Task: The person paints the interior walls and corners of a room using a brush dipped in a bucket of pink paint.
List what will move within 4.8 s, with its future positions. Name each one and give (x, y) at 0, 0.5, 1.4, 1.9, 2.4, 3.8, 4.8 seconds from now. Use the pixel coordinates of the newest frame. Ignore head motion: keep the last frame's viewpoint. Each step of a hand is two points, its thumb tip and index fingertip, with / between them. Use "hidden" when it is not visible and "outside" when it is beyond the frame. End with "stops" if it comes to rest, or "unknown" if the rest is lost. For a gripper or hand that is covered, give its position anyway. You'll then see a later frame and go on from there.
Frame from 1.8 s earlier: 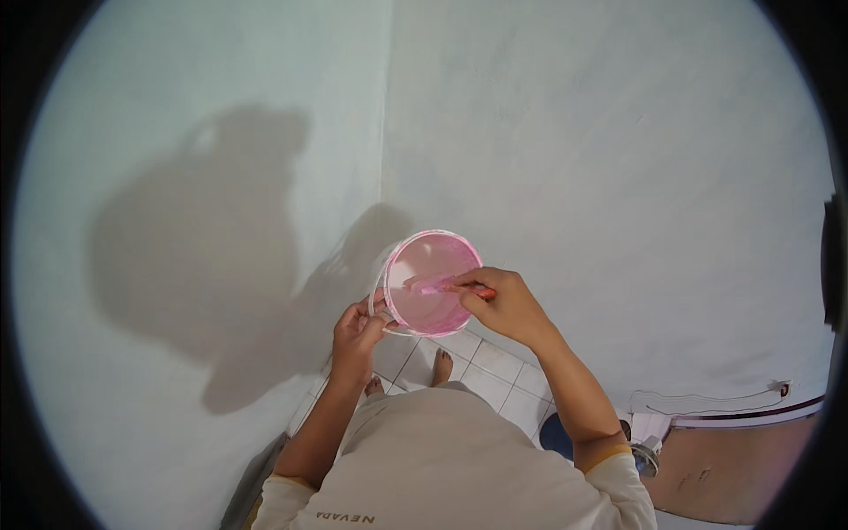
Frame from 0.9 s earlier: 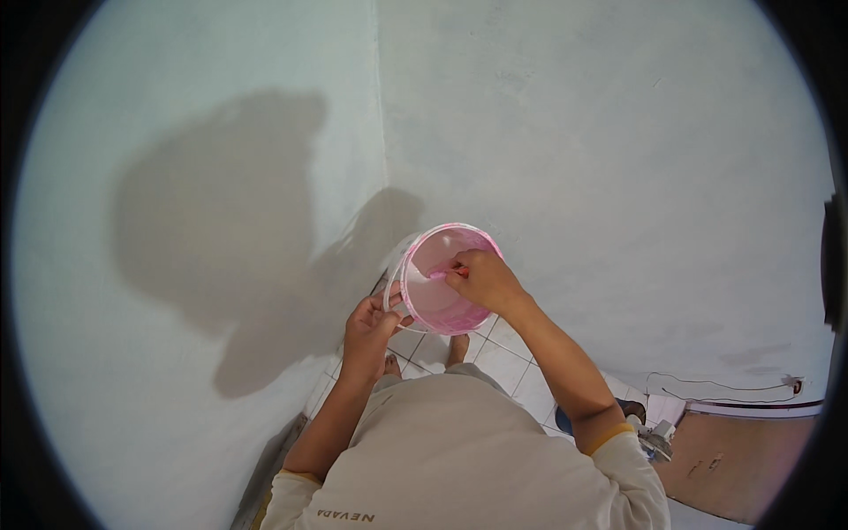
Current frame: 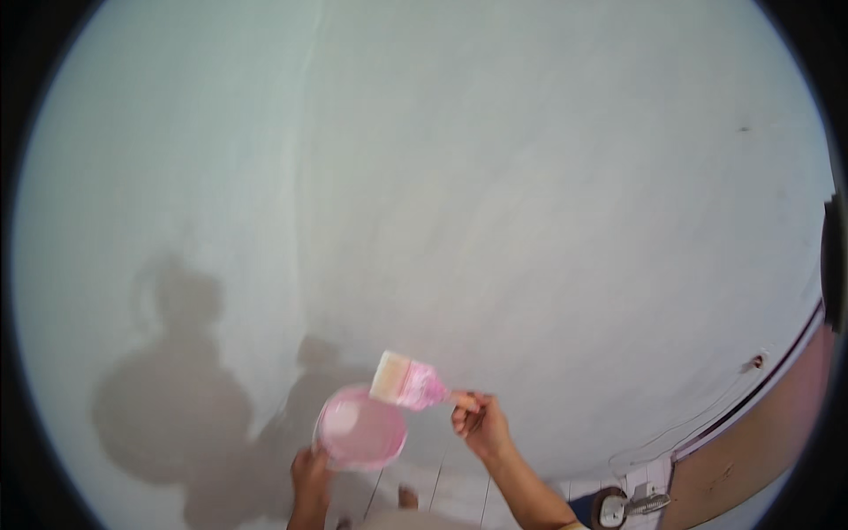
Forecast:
pink paint bucket: (360, 429) (341, 417) (323, 427) (327, 429) (326, 427) (322, 426) (290, 417)
pink paintbrush: (419, 386) (638, 15) outside outside (647, 5) outside outside
left hand: (326, 450)/(323, 447) (306, 446)/(311, 450) (298, 466)/(295, 463) (299, 469)/(298, 470) (299, 470)/(300, 471) (297, 458)/(301, 464) (278, 462)/(281, 467)
right hand: (484, 392)/(458, 396) (651, 67)/(659, 50) (622, 15)/outside (601, 18)/(614, 0) (639, 47)/(654, 28) (527, 33)/(537, 1) outside

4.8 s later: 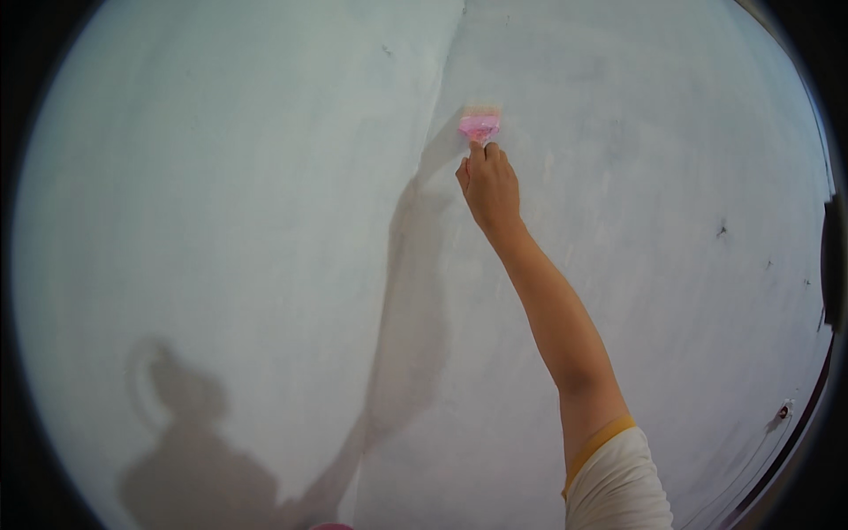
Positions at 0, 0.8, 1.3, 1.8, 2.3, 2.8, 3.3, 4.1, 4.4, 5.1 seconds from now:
pink paint bucket: (331, 527) outside outside outside outside outside outside outside outside outside
pink paintbrush: (481, 129) (479, 133) (419, 192) (439, 163) (442, 172) (474, 139) (444, 139) (434, 128) (432, 132) (500, 241)
right hand: (470, 161)/(478, 144) (472, 176)/(480, 153) (420, 243)/(424, 211) (439, 210)/(445, 185) (477, 217)/(466, 193) (523, 157)/(508, 156) (498, 135)/(483, 142) (489, 131)/(471, 136) (494, 138)/(473, 144) (586, 303)/(548, 291)

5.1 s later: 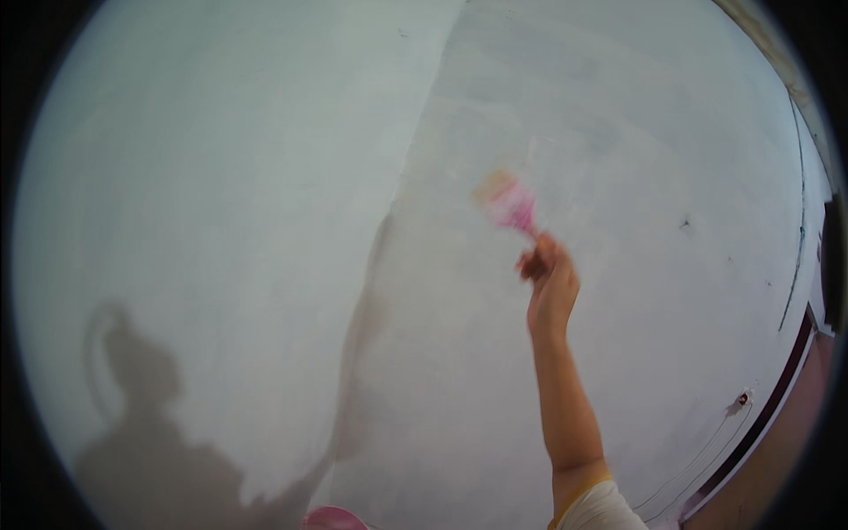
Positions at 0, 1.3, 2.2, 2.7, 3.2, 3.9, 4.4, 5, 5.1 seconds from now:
pink paint bucket: (335, 519) outside outside outside outside outside outside outside outside
pink paintbrush: (511, 208) outside outside outside outside outside outside outside outside
right hand: (564, 250)/(540, 242) outside outside outside outside outside outside outside outside

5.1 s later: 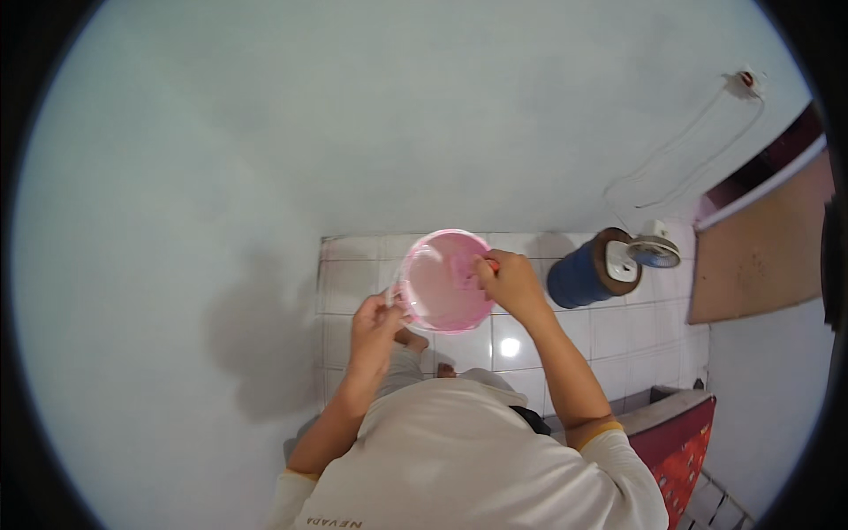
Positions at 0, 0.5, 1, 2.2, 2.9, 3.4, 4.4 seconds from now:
pink paint bucket: (447, 281) (414, 255) (382, 247) hidden hidden hidden hidden
pink paintbrush: (466, 269) (438, 248) (409, 191) hidden hidden hidden hidden
left hand: (401, 305)/(401, 304) (365, 279)/(365, 280) (348, 260)/(351, 258) (291, 313)/(297, 316) (305, 296)/(309, 301) (306, 301)/(310, 305) (307, 323)/(311, 327)
right hand: (476, 265)/(481, 273) (494, 252)/(472, 260) (472, 196)/(458, 210) unknown

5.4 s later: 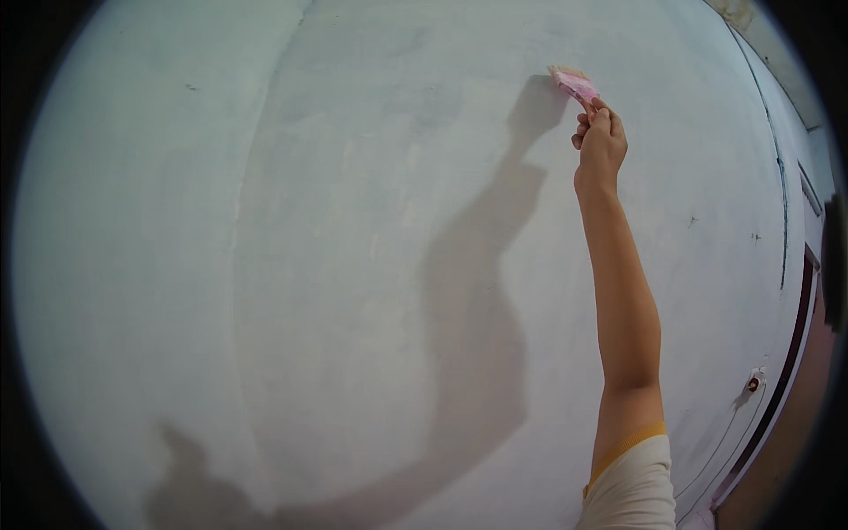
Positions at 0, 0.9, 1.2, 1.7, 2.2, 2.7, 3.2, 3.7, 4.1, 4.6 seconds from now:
pink paintbrush: (578, 87) (562, 73) (545, 53) (519, 54) (498, 61) (611, 70) (606, 80) (621, 52) (622, 104) (626, 118)
right hand: (602, 107)/(588, 103) (579, 99)/(572, 93) (559, 69)/(552, 65) (535, 69)/(526, 65) (508, 83)/(502, 77) (619, 90)/(616, 83) (631, 89)/(628, 93) (636, 75)/(638, 62) (650, 125)/(644, 107) (647, 151)/(639, 128)

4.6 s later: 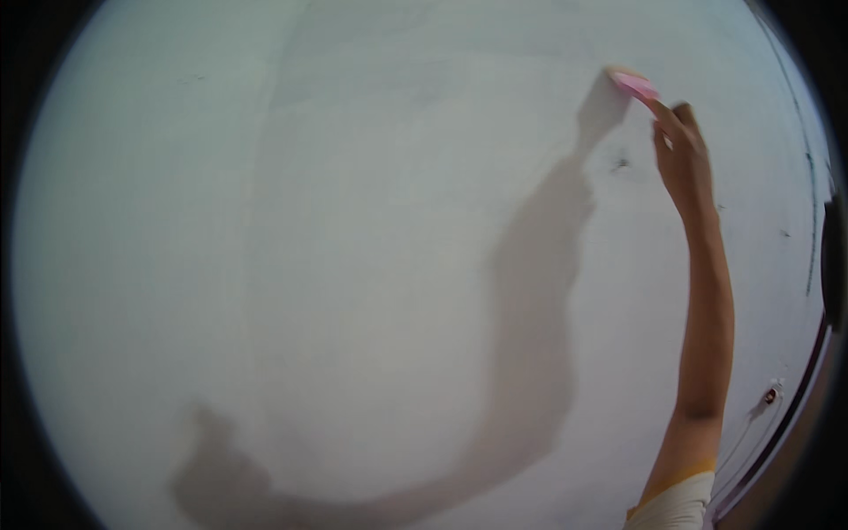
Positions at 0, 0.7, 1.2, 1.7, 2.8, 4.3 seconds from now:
pink paintbrush: (637, 87) outside outside outside outside hidden
right hand: (662, 124)/(653, 98) outside outside outside outside unknown

